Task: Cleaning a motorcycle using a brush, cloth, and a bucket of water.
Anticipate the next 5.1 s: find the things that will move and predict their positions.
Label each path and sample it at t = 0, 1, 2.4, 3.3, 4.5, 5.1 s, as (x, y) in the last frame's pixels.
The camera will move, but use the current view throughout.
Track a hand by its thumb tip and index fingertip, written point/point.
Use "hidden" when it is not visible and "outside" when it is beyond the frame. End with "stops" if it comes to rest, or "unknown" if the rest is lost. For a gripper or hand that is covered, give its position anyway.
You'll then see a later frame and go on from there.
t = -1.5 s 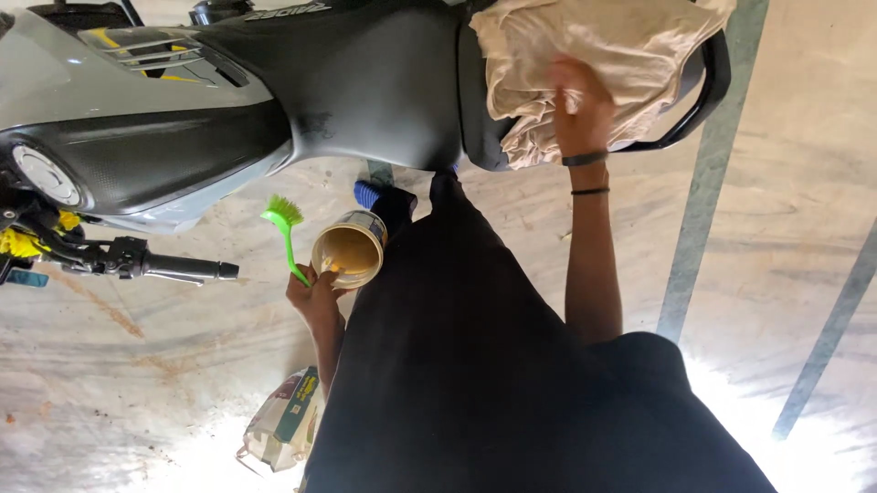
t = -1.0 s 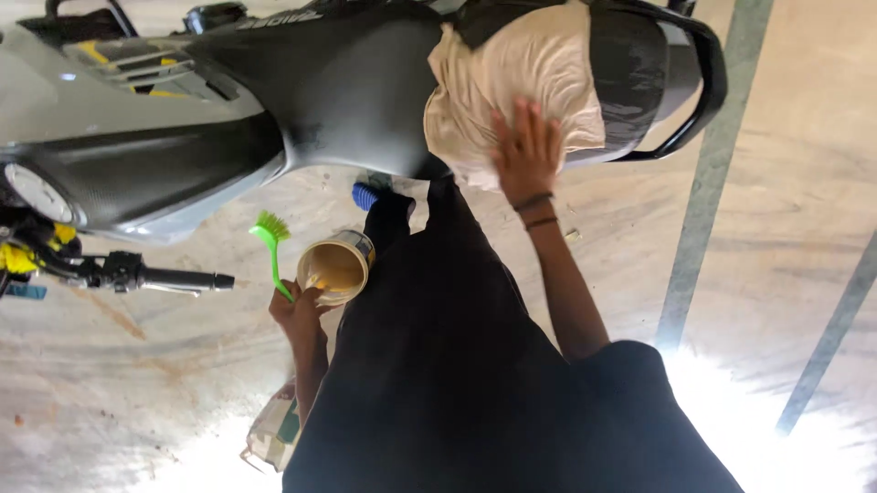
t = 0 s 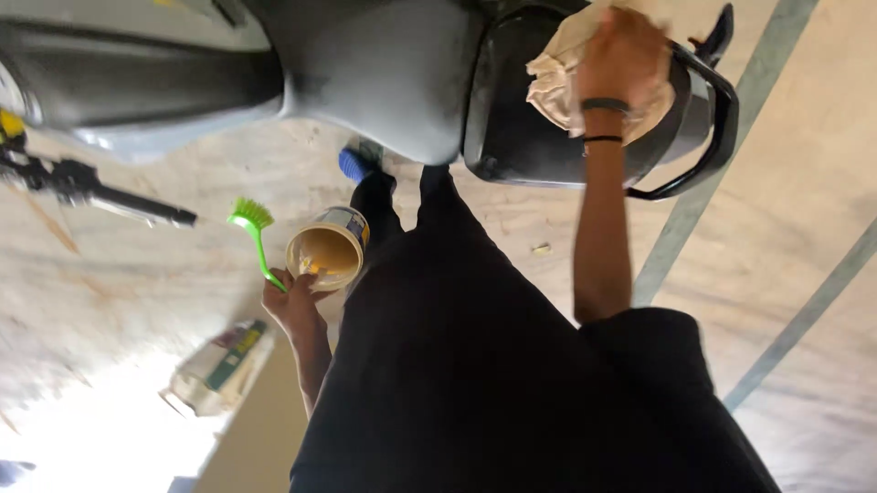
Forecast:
beige cleaning cloth: (589, 75) (485, 145) (572, 156) (620, 123) (478, 123) (396, 121)
green scrub brush: (255, 236) (412, 370) (539, 383) (548, 384) (445, 383) (425, 409)
small white plastic bucket: (327, 251) (457, 354) (573, 351) (583, 345) (477, 357) (452, 389)
left hand: (309, 276)/(291, 286) (459, 377)/(452, 386) (587, 372)/(583, 385) (592, 361)/(589, 380) (489, 380)/(490, 394) (462, 408)/(463, 421)
right hand: (608, 32)/(624, 1) (471, 175)/(444, 175) (664, 161)/(590, 184) (662, 115)/(620, 63) (491, 150)/(459, 113) (424, 149)/(416, 124)

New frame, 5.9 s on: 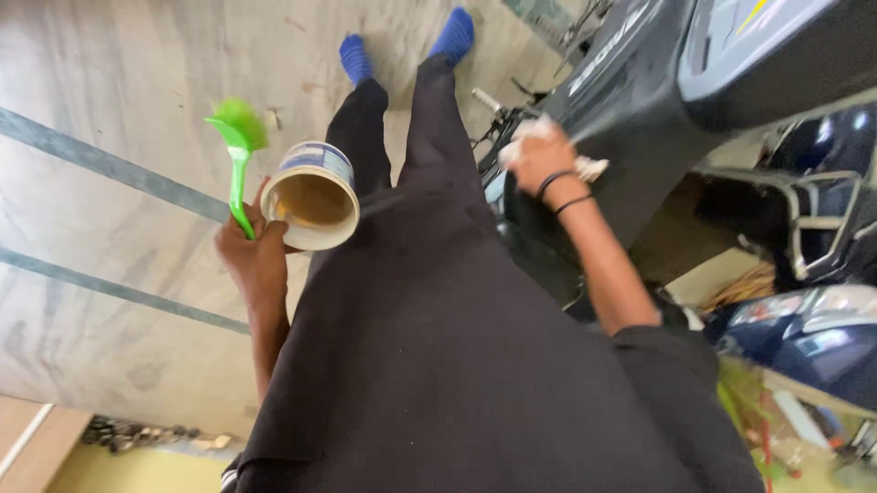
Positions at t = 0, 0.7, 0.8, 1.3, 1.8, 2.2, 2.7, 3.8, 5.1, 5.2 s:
beige cleaning cloth: (548, 148) (528, 171) (533, 159) (572, 173) (660, 153) (613, 211) (638, 224) (729, 137) (600, 235) (617, 239)
green scrub brush: (238, 157) (276, 113) (299, 89) (544, 6) outside outside outside (701, 85) (724, 28) (710, 33)
small white plastic bucket: (311, 199) (349, 161) (367, 145) (533, 95) (595, 49) (641, 43) (618, 71) (636, 147) (631, 104) (624, 102)
left hand: (280, 221)/(262, 233) (318, 190)/(308, 168) (331, 170)/(317, 172) (497, 84)/(490, 80) (588, 17)/(601, 10) (651, 4)/outside (625, 36)/(632, 27) (635, 125)/(657, 119) (627, 70)/(640, 58) (626, 59)/(644, 55)
right hand: (515, 162)/(521, 144) (503, 203)/(512, 192) (518, 192)/(519, 176) (541, 196)/(579, 177) (654, 132)/(680, 150) (619, 168)/(641, 180) (631, 211)/(662, 213) (734, 132)/(768, 128) (606, 229)/(637, 253) (637, 215)/(661, 238)

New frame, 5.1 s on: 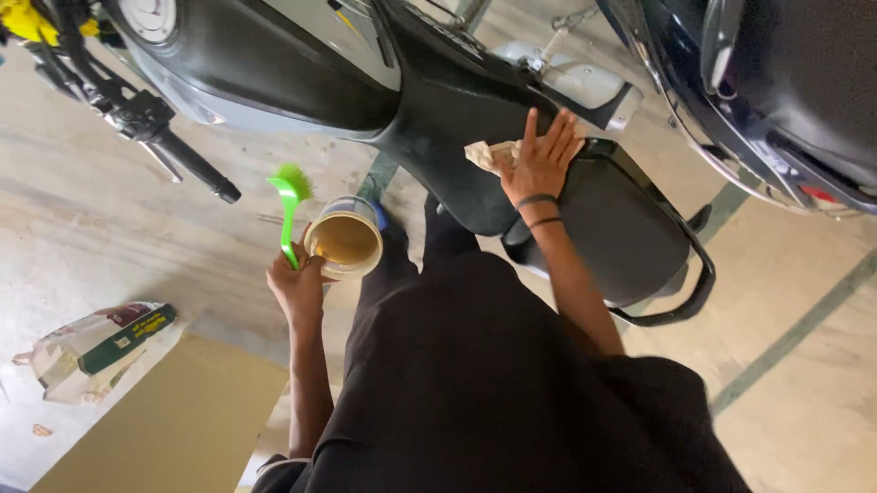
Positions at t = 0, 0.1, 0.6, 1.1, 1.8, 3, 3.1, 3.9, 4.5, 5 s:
beige cleaning cloth: (510, 155) (518, 131) (496, 187) (481, 191) (505, 156) (554, 253) (587, 281) (516, 269) (570, 284) (705, 326)
green scrub brush: (289, 208) (295, 210) (273, 261) (255, 307) (281, 309) (406, 214) (414, 200) (407, 173) (425, 160) (458, 149)
small white plastic bucket: (344, 238) (345, 241) (320, 286) (304, 322) (331, 322) (431, 264) (428, 257) (400, 231) (414, 219) (446, 209)
left hand: (320, 256)/(306, 266) (317, 256)/(308, 257) (298, 302)/(294, 301) (289, 341)/(283, 347) (315, 340)/(312, 348) (405, 269)/(389, 272) (390, 271)/(375, 270) (373, 224)/(370, 214) (390, 209)/(385, 200) (423, 198)/(422, 185)
right hand: (504, 148)/(536, 105) (490, 118)/(520, 78) (465, 214)/(451, 183) (468, 212)/(459, 173) (492, 170)/(496, 127) (527, 276)/(542, 250) (560, 294)/(593, 277) (573, 317)/(578, 318) (577, 285)/(576, 277) (665, 322)/(715, 329)

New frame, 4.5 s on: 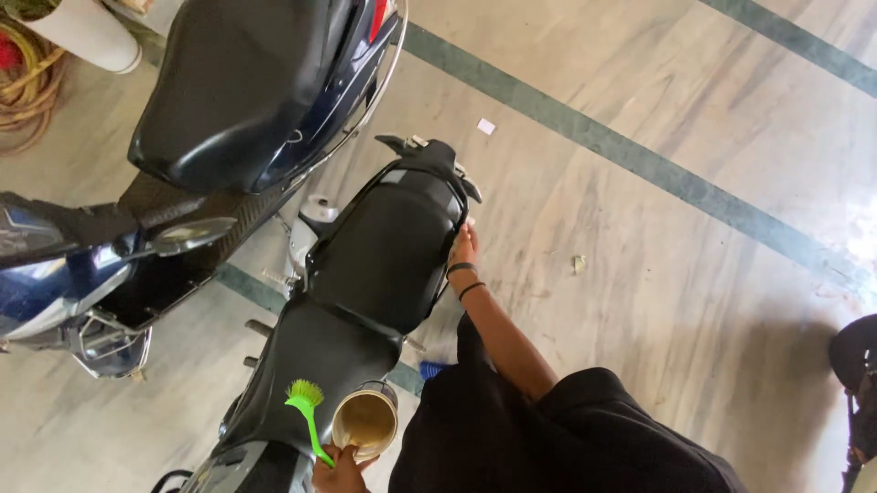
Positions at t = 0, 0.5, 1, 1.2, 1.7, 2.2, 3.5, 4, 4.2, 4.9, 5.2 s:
beige cleaning cloth: (466, 230) (436, 152) (435, 147) (416, 154) (425, 173) (412, 173) (387, 157) (406, 148) (362, 168) (460, 181) (465, 194)
green scrub brush: (308, 416) (312, 377) (305, 352) (305, 334) (310, 334) (308, 305) (304, 293) (310, 289) (305, 289) (316, 274) (316, 271)
small white plastic bucket: (366, 420) (371, 379) (365, 350) (363, 339) (362, 344) (361, 327) (364, 299) (370, 292) (365, 294) (372, 282) (370, 282)
left hand: (353, 446)/(339, 455) (356, 406)/(341, 408) (358, 379)/(344, 382) (351, 366)/(342, 367) (344, 364)/(337, 369) (338, 344)/(333, 350) (345, 318)/(343, 328) (350, 314)/(347, 323) (346, 319)/(342, 328) (350, 307)/(346, 315) (352, 309)/(346, 319)
right hand: (465, 224)/(460, 224) (440, 185)/(433, 146) (425, 177)/(425, 144) (384, 188)/(364, 176) (426, 174)/(422, 154) (376, 190)/(366, 174) (419, 189)/(394, 168) (442, 177)/(415, 160) (385, 166)/(368, 175) (464, 199)/(460, 193) (473, 219)/(466, 204)

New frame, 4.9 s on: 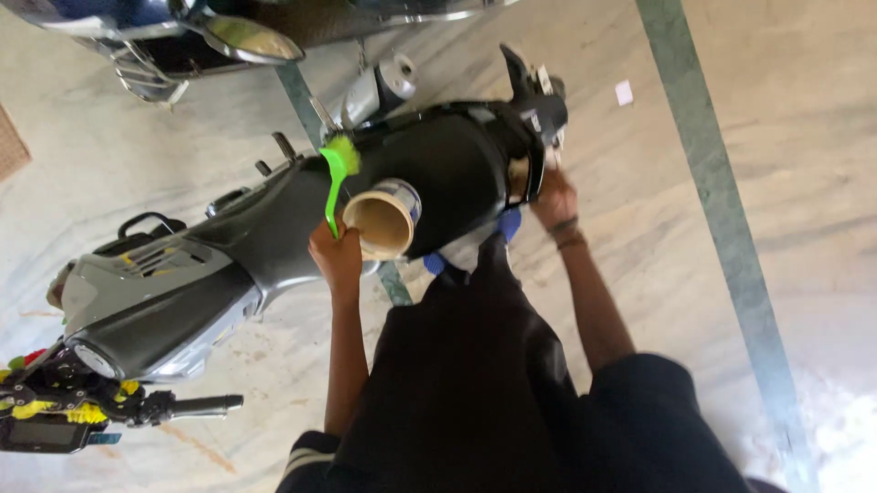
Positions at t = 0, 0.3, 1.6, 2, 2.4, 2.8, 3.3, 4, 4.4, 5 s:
beige cleaning cloth: (537, 167) (534, 176) (549, 88) (506, 98) (525, 89) (521, 90) (517, 91) (536, 62) (546, 46) (548, 104)
green scrub brush: (336, 179) (337, 178) (338, 187) (337, 226) (405, 322) (499, 334) (662, 338) (746, 255) (673, 225) (590, 176)
small white plastic bucket: (382, 220) (380, 218) (385, 222) (394, 241) (459, 314) (540, 309) (677, 283) (757, 196) (691, 182) (611, 160)
left hand: (349, 230)/(340, 237) (349, 235)/(337, 242) (360, 221)/(354, 215) (373, 253)/(370, 268) (450, 334)/(452, 353) (543, 342)/(546, 350) (706, 309)/(721, 316) (789, 215)/(793, 220) (709, 206)/(688, 216) (609, 176)/(609, 176)
right hand: (527, 187)/(528, 179) (522, 205)/(527, 187) (549, 89)/(547, 69) (524, 124)/(509, 113) (532, 113)/(516, 105) (537, 123)/(530, 122) (530, 87)/(499, 90) (508, 93)/(482, 98) (559, 45)/(543, 37) (556, 122)/(542, 109)

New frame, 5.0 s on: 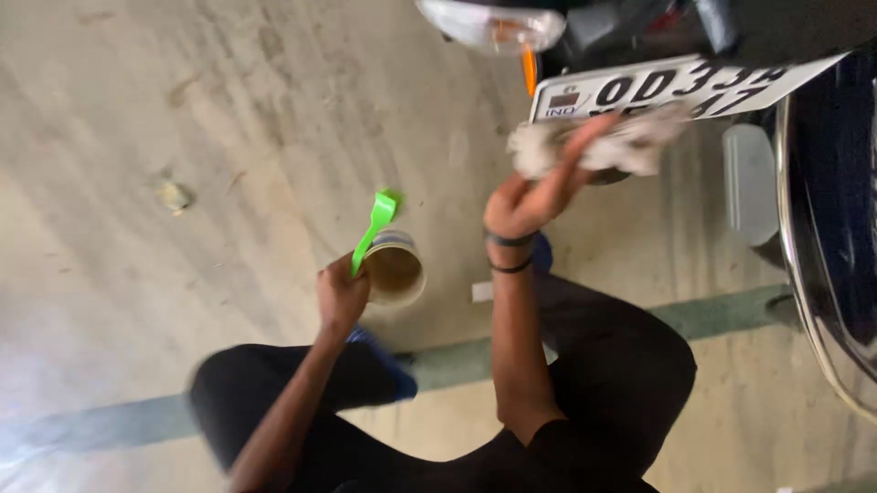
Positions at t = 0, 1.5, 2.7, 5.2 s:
beige cleaning cloth: (596, 144) (532, 153) (430, 209) (431, 212)
green scrub brush: (374, 227) (423, 187) (340, 149) hidden
small white plastic bucket: (392, 268) (427, 216) stops
left hand: (363, 261)/(365, 260) (430, 205)/(417, 184) (352, 144)/(364, 160) unknown
right hand: (536, 160)/(593, 124) (510, 176)/(524, 159) (431, 212)/(429, 204) (427, 202)/(443, 210)

